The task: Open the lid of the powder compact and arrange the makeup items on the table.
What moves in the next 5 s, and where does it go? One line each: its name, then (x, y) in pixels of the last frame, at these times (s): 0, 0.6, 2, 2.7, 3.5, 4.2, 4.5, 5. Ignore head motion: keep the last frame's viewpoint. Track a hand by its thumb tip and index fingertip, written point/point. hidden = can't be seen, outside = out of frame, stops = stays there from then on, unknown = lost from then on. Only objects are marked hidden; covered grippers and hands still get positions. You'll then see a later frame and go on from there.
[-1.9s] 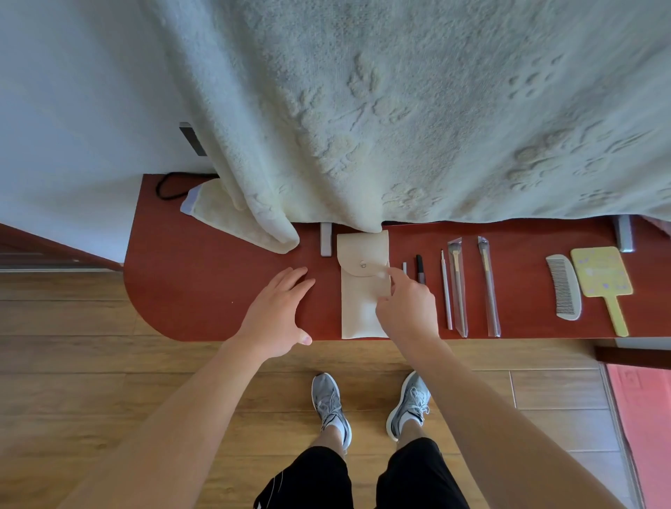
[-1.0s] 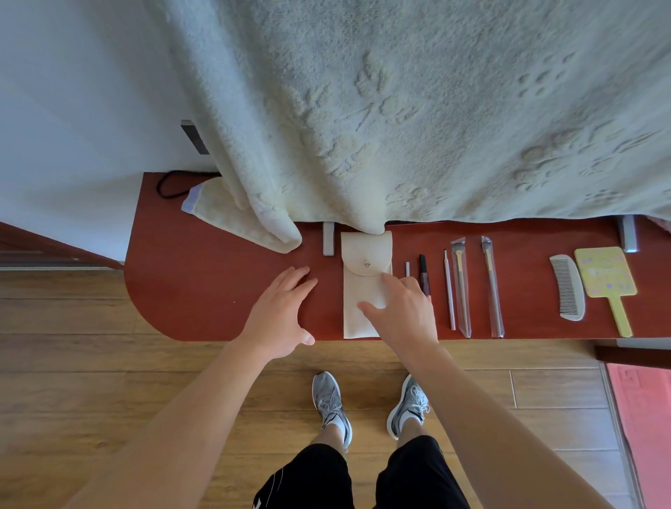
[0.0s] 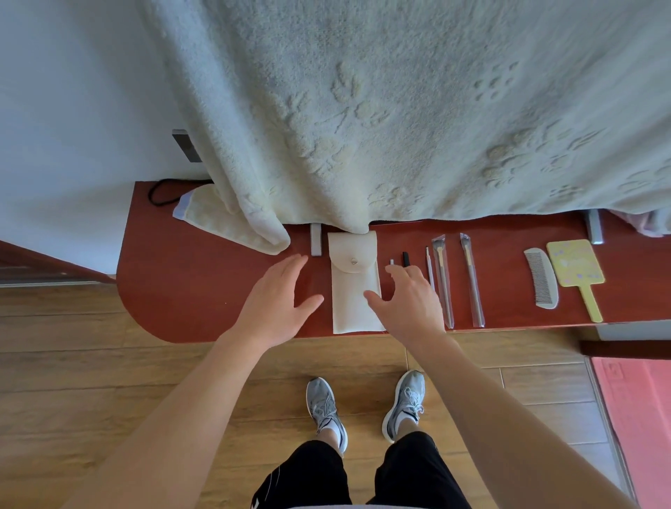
white wide-tooth comb: (542, 277) (542, 277) (543, 278) (531, 279) (496, 279) stops
yellow hand mirror: (578, 271) (578, 271) (582, 271) (572, 270) (531, 267) stops
left hand: (320, 292)/(304, 251) (400, 293)/(382, 239) (554, 299)/(547, 272) (540, 301)/(543, 270) (503, 302)/(507, 269) (502, 302)/(507, 269) (502, 302)/(507, 269) (482, 290)/(480, 254)
right hand: (365, 285)/(388, 260) (451, 303)/(478, 257) (595, 301)/(595, 287) (583, 301)/(581, 294) (540, 298)/(541, 291) stops

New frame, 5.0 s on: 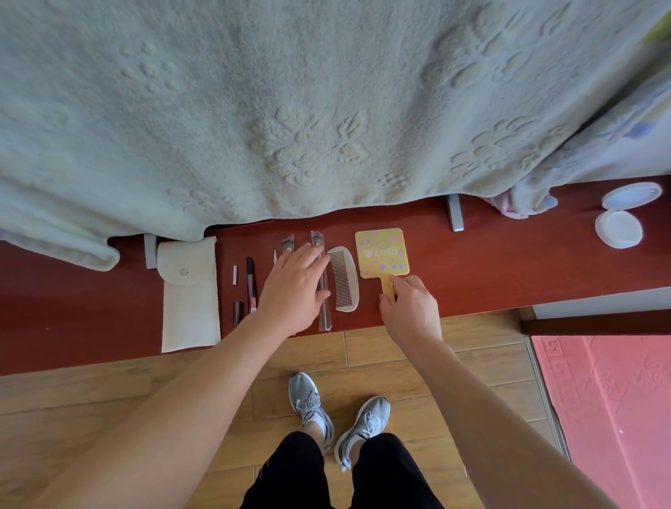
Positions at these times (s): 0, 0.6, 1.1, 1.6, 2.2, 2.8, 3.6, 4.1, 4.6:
angled makeup brush in clear sleeve: (323, 281) (315, 282) (317, 266) stops
left hand: (328, 290)/(326, 252) (324, 296)/(318, 256) (355, 295)/(347, 256) (348, 299)/(343, 255) (346, 299)/(341, 255) (360, 290)/(346, 238) (557, 266)/(539, 206) (615, 265)/(590, 209) (574, 282)/(558, 229)
right hand: (387, 293)/(392, 287) (387, 294)/(393, 287) (387, 293)/(393, 286) (387, 294)/(393, 287) (387, 295)/(393, 285) (399, 286)/(407, 266) (591, 263)/(616, 234) (648, 253)/outside (610, 244)/(642, 213)

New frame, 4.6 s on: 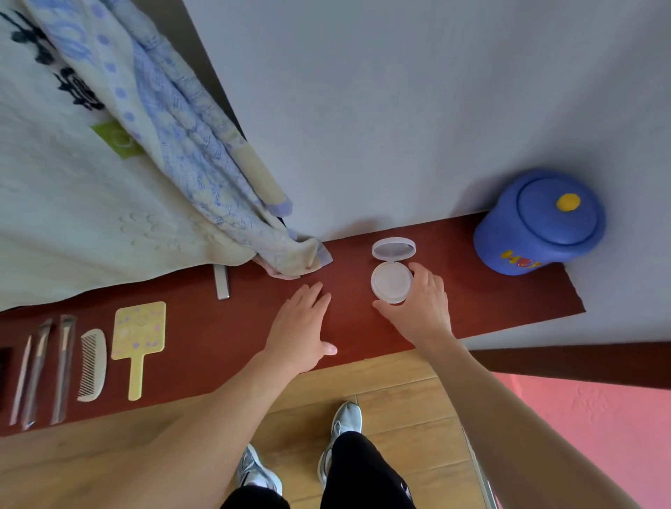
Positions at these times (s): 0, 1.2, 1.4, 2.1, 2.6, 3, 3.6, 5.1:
white round powder compact: (392, 274) (236, 310) (209, 312) (190, 309) (190, 312) (187, 323) stops
left hand: (338, 345)/(327, 288) (214, 370)/(205, 338) (199, 376)/(189, 346) (192, 378)/(178, 355) (189, 379)/(177, 354) (188, 378)/(176, 353) (188, 377)/(175, 352) (186, 381)/(175, 360)
right hand: (374, 301)/(410, 264) (223, 342)/(247, 302) (198, 347)/(221, 304) (179, 340)/(203, 302) (185, 342)/(204, 302) (182, 354)/(202, 313) (183, 354)/(202, 314) (183, 364)/(207, 311)

